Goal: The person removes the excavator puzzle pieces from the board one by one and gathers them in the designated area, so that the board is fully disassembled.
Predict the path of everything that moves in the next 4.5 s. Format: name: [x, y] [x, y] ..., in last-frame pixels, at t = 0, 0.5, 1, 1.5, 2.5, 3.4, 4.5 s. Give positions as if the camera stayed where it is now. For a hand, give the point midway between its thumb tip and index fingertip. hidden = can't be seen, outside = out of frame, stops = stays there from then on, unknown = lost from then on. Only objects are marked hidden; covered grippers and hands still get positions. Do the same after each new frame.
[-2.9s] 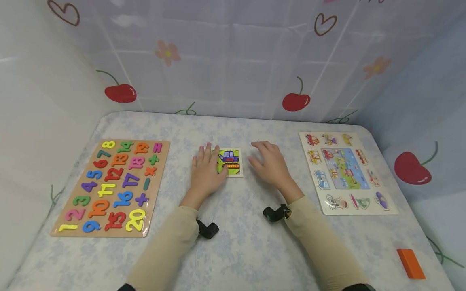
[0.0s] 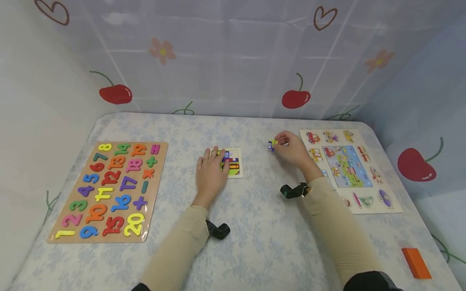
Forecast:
green puzzle piece with cab window: [273, 145] [283, 148] stops
green and purple puzzle piece: [227, 154] [227, 154] [227, 154] [227, 154] [226, 154] [226, 153] [269, 146]
right hand: [277, 143] [287, 146] [287, 146] [282, 146] [230, 153] [229, 152] [277, 145]

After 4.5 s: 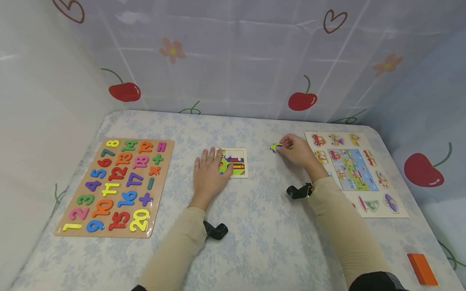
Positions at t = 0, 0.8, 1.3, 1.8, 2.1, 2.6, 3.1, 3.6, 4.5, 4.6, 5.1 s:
green corner puzzle piece: [224, 153] [224, 153] [224, 153] [224, 153] [224, 153] [224, 153] [220, 154] [220, 153] [233, 148] [239, 147] [261, 145]
right hand: [282, 146] [282, 147] [283, 143] [283, 135] [269, 137] [238, 147] [225, 153] [224, 153] [238, 146] [243, 145] [265, 143]

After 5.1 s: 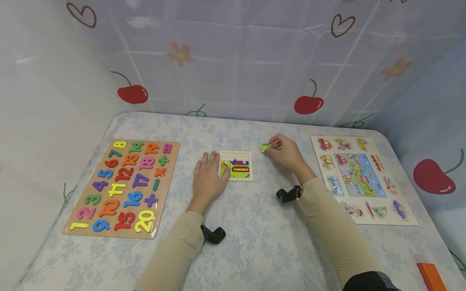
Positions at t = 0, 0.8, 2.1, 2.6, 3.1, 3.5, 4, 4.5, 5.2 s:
purple and red edge puzzle piece: [245, 165] [245, 165] [246, 164] [247, 162] [251, 160] [279, 164] [296, 169] stops
right hand: [270, 147] [270, 149] [248, 165] [248, 164] [258, 160] [285, 162] [303, 167] [304, 169] [284, 162]

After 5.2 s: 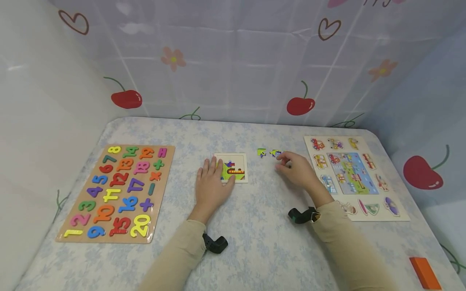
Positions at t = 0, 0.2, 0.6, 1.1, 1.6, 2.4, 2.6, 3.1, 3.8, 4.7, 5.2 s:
purple and orange puzzle piece: [231, 167] [231, 167] [231, 167] [231, 167] [231, 166] [231, 167] [232, 165] [242, 161] [275, 165] stops
right hand: [278, 163] [272, 162] [250, 161] [234, 161] [231, 164] [232, 163] [232, 163] [244, 159] [277, 161] [279, 164] [263, 160]

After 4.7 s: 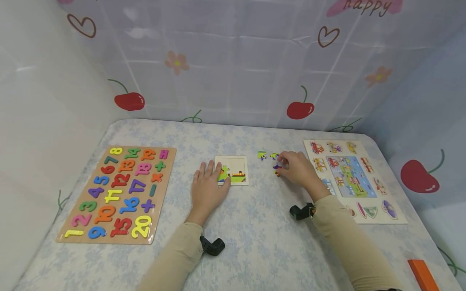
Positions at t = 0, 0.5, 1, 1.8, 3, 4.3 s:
green and orange puzzle piece: [224, 170] [224, 170] [224, 170] [222, 169] [222, 168] [262, 167]
right hand: [279, 167] [263, 162] [236, 163] [223, 169] [224, 166] [265, 166]

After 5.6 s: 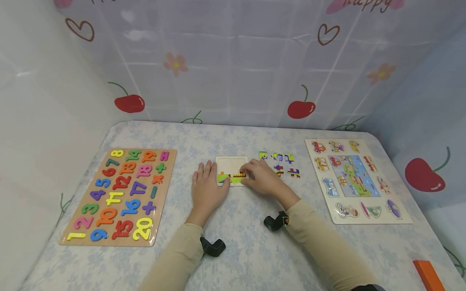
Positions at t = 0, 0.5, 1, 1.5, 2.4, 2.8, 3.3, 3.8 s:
green puzzle piece with track: [241, 178] [246, 175] [281, 181] [297, 185] hidden hidden [298, 188] [298, 188]
right hand: [243, 177] [247, 174] [282, 179] [298, 183] [293, 184] [268, 177] [240, 174] [235, 179]

